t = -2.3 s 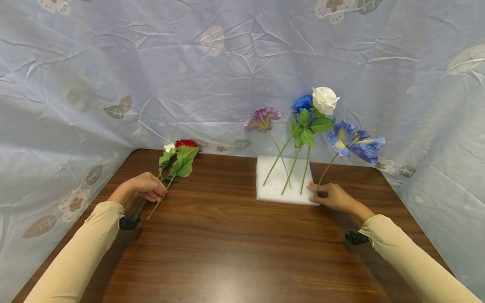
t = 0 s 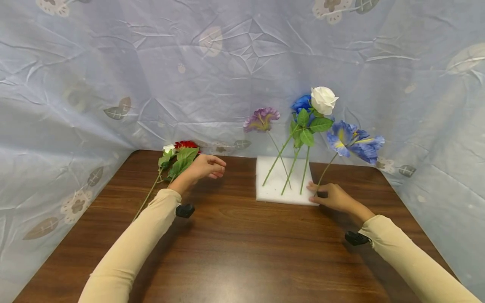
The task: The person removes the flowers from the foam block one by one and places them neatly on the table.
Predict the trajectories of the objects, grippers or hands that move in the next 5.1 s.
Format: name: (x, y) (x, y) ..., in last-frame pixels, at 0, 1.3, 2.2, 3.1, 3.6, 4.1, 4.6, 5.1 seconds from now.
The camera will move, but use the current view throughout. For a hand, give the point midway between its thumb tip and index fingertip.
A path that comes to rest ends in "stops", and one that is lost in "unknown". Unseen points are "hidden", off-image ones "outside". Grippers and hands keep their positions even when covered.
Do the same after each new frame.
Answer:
large white rose: (302, 126) (302, 126) (302, 126) (292, 120) (286, 118) (285, 117) (287, 117) (291, 117)
left hand: (225, 167) (264, 174) (269, 177) (267, 177) stops

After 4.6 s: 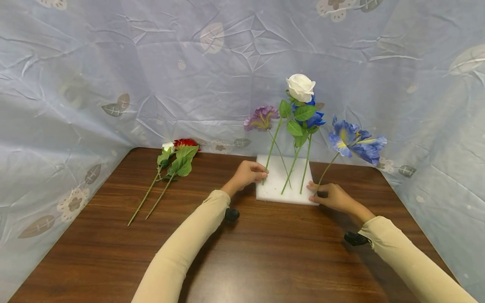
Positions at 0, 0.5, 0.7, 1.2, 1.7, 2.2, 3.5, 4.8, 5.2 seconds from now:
large white rose: (288, 116) (292, 116) (292, 114) (283, 103) (274, 97) (247, 96) (201, 126) (191, 157) (191, 159)
left hand: (266, 174) (267, 172) (266, 172) (261, 167) (249, 163) (231, 162) (182, 184) (168, 203) (168, 205)

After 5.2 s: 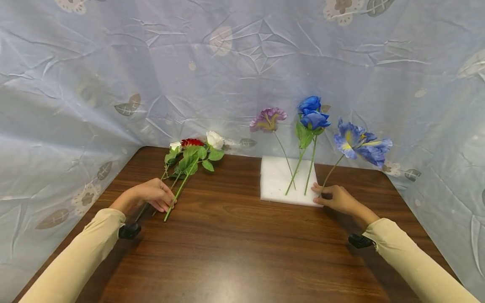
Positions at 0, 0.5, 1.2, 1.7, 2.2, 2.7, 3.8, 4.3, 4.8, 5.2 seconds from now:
large white rose: (197, 159) (198, 160) (195, 168) stops
left hand: (174, 203) (177, 203) (173, 204) (171, 206) (172, 205) (174, 200) (240, 173) (272, 177) (285, 181) (290, 184)

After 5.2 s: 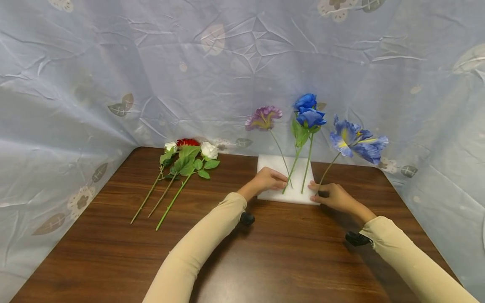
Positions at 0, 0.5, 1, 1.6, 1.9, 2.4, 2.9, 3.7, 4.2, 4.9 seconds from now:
blue rose: (302, 145) (301, 145) (300, 145) (300, 145) (301, 145) (301, 144) (302, 143) (300, 136) (288, 131) (267, 129)
left hand: (286, 183) (287, 184) (287, 184) (287, 184) (287, 183) (287, 182) (288, 182) (287, 174) (273, 170) (254, 170)

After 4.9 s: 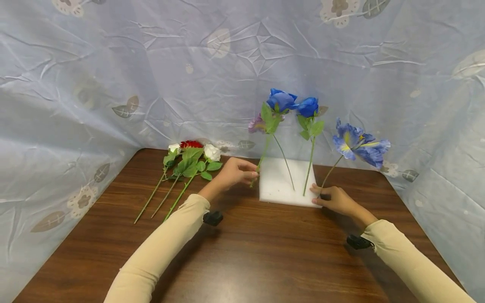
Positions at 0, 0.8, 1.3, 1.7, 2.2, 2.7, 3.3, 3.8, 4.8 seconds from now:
blue rose: (271, 131) (230, 131) (220, 143) (217, 157) (217, 169) (214, 174) (206, 171) (208, 172) (207, 177)
left hand: (257, 172) (222, 171) (207, 178) (202, 189) (201, 197) (200, 199) (195, 195) (194, 197) (191, 201)

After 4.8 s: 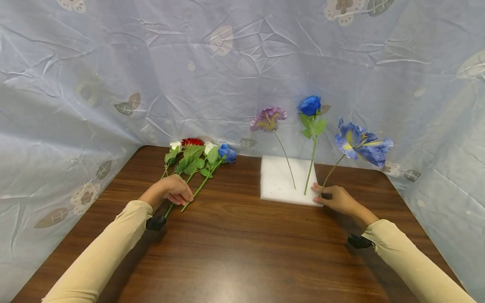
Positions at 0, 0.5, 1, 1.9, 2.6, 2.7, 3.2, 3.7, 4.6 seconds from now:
left hand: (192, 198) (193, 198) (193, 195) (222, 178) (271, 175) (275, 175) (288, 177) (292, 179) (294, 178)

